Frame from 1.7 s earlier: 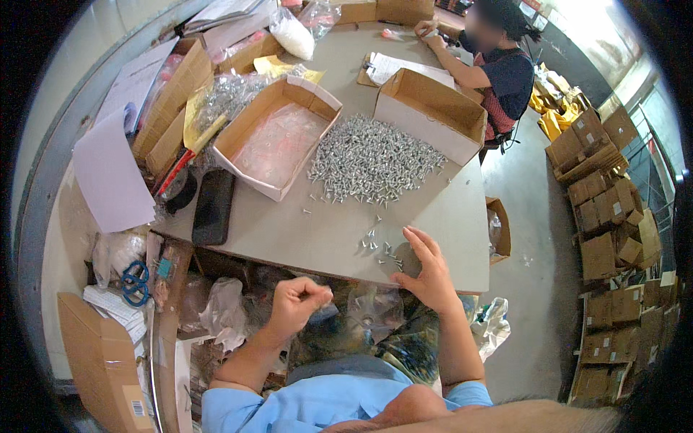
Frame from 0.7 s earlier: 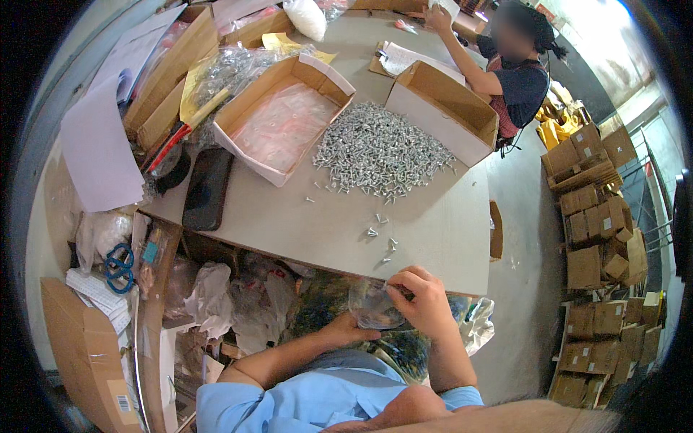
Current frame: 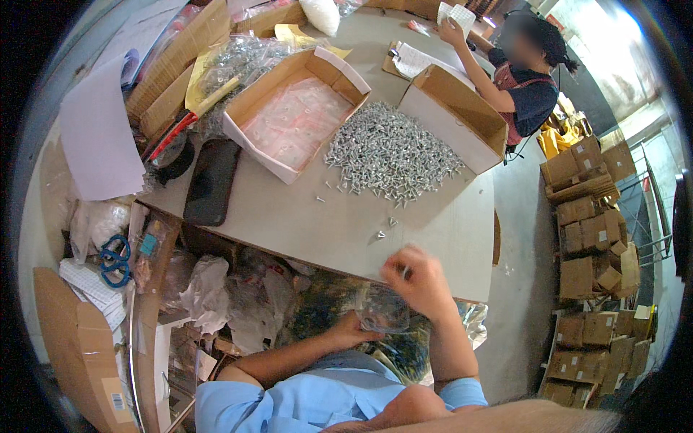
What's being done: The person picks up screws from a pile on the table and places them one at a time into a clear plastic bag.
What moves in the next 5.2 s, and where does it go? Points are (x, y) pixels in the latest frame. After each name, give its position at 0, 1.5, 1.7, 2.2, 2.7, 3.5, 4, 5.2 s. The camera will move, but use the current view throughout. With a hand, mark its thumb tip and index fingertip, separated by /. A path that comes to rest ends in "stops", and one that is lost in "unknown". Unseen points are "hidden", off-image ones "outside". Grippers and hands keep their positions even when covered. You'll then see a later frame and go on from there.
small bunch of silver screws: hidden (417, 249) (417, 252) (411, 248) (377, 266) (390, 300) hidden hidden
left hand: (382, 336)/(383, 324) (383, 340)/(385, 325) (382, 339)/(383, 324) (384, 338)/(385, 321) (384, 336)/(384, 321) (361, 338)/(355, 327) (366, 343)/(364, 313) (281, 141)/(282, 130)
right hand: (385, 270)/(392, 259) (414, 265)/(418, 240) (415, 261)/(419, 244) (408, 273)/(412, 260) (364, 269)/(368, 258) (383, 302)/(386, 297) (371, 346)/(373, 335) (404, 278)/(409, 276)

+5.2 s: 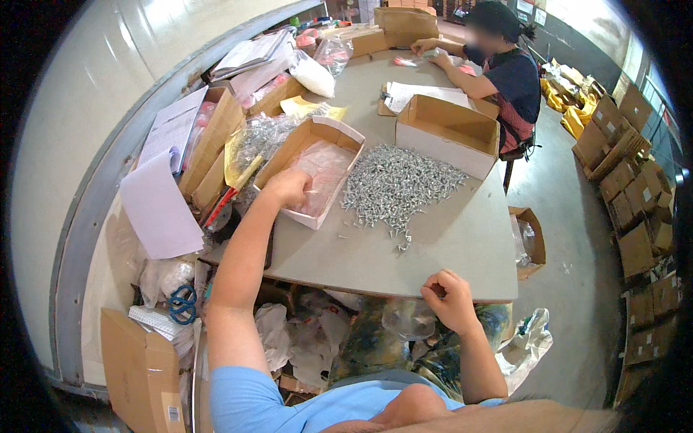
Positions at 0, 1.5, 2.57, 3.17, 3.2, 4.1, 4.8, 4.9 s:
small clear plastic bag: hidden (316, 181) (367, 314) (370, 328) (370, 329) (411, 342) stops
left hand: (306, 199)/(305, 191) (312, 191)/(312, 183) (360, 307)/(365, 304) (371, 325)/(366, 324) (371, 326)/(367, 325) (423, 350)/(421, 326) stops
right hand: (425, 291)/(429, 288) (445, 267)/(439, 247) (435, 275)/(433, 261) (425, 276)/(428, 264) (426, 276)/(429, 264) (427, 278)/(429, 260) (456, 266)/(503, 243) (454, 266)/(503, 244)

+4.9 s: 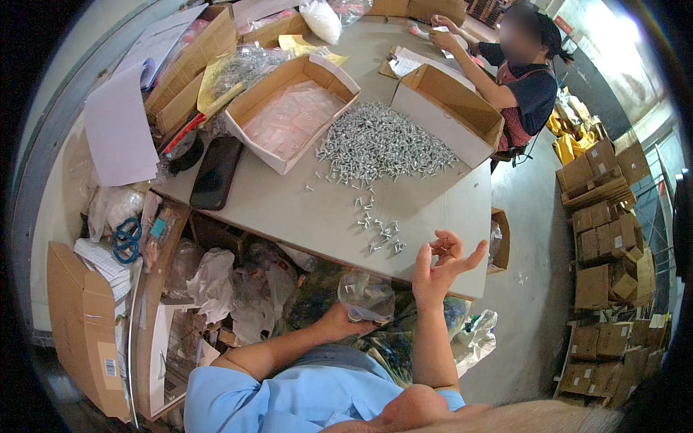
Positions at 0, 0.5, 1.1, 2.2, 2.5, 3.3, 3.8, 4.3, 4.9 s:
small bunch of silver screws: (387, 236) (387, 236) (387, 236) (387, 236) (386, 235) (382, 231) (383, 236) (380, 242) (374, 223)
right hand: (425, 248)/(483, 239) (425, 247)/(484, 236) (425, 246)/(485, 236) (403, 247)/(407, 230) (395, 248)/(400, 238) (396, 240)/(391, 225) (399, 241)/(399, 229) (381, 256)/(387, 244) (382, 235)/(379, 223)

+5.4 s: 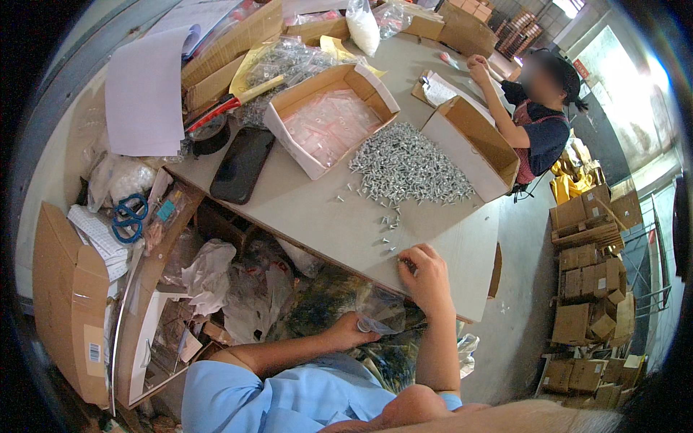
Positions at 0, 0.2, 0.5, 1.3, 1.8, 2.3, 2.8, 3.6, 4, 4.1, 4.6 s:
small clear plastic bag: (370, 326) (369, 327) (371, 325) (360, 323) (333, 327) (367, 318) (365, 318) hidden hidden hidden hidden
small clear plastic bag: hidden hidden hidden hidden hidden hidden hidden (342, 125) (344, 128) (346, 135) (344, 247)
small bunch of silver screws: (406, 263) (389, 287) hidden hidden hidden hidden hidden hidden hidden hidden hidden
small bunch of silver screws: hidden hidden hidden hidden hidden hidden hidden (407, 190) (410, 228) (411, 228) (404, 240)
left hand: (379, 336)/(381, 325) (378, 336)/(380, 324) (379, 336)/(380, 325) (375, 332)/(372, 321) (338, 353)/(342, 330) (363, 309)/(363, 303) (360, 302)/(357, 296) (331, 135)/(333, 130) (342, 115)/(342, 116) (348, 120)/(349, 121) (343, 228)/(337, 237)
right hand: (404, 264)/(403, 256) (393, 282)/(392, 274) (384, 240)/(394, 227) (388, 285)/(393, 279) (350, 342)/(344, 333) (374, 315)/(384, 310) (378, 316)/(382, 309) (378, 212)/(387, 185) (388, 263)/(415, 227) (389, 260)/(422, 225) (399, 278)/(421, 239)

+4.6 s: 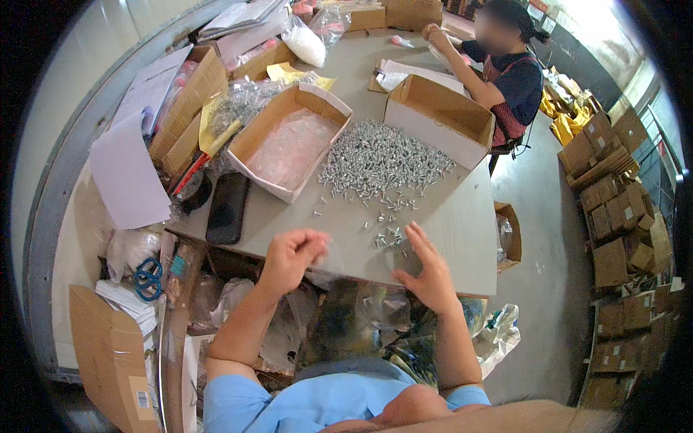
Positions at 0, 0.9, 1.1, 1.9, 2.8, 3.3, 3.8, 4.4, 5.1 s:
small clear plastic bag: (330, 258) (377, 333) (381, 334) (386, 332) stops
small bunch of silver screws: (391, 235) (394, 237) (391, 234) (391, 234) (402, 236) (410, 242) (409, 232) (386, 242) hidden
left hand: (323, 240)/(322, 250) (376, 342)/(378, 329) (391, 344)/(392, 325) (396, 341)/(398, 328) stops
right hand: (398, 272)/(407, 229) (405, 260)/(405, 254) (473, 239)/(474, 234) (403, 248)/(405, 241) (404, 247)/(408, 228) (406, 246)/(409, 241) (402, 238)/(403, 225) (387, 241)/(391, 233) (399, 224)/(402, 219)

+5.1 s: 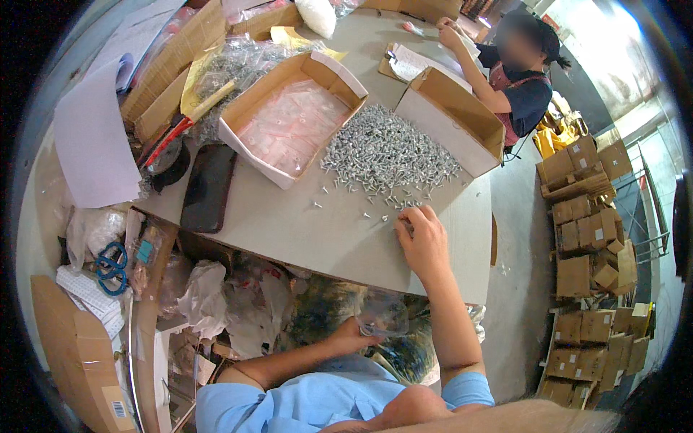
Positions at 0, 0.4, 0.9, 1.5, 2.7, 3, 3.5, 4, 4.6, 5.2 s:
small clear plastic bag: (370, 329) (371, 329) (369, 330) (368, 329) (349, 324) (331, 331) (366, 335) (369, 332) hidden hidden
left hand: (382, 341)/(381, 329) (383, 341)/(382, 327) (384, 342)/(380, 322) (383, 342)/(378, 323) (363, 330)/(358, 319) (328, 353)/(335, 328) (359, 336)/(359, 323) (366, 322)/(359, 318) (291, 111)/(294, 108) (285, 109)/(286, 109)
right hand: (400, 225)/(404, 220) (484, 231)/(485, 228) (417, 214)/(417, 204) (409, 214)/(409, 198) (398, 290)/(400, 285) (355, 348)/(347, 338) (371, 342)/(380, 337) (377, 332)/(381, 325) (398, 285)/(401, 279) (362, 185)/(378, 157)

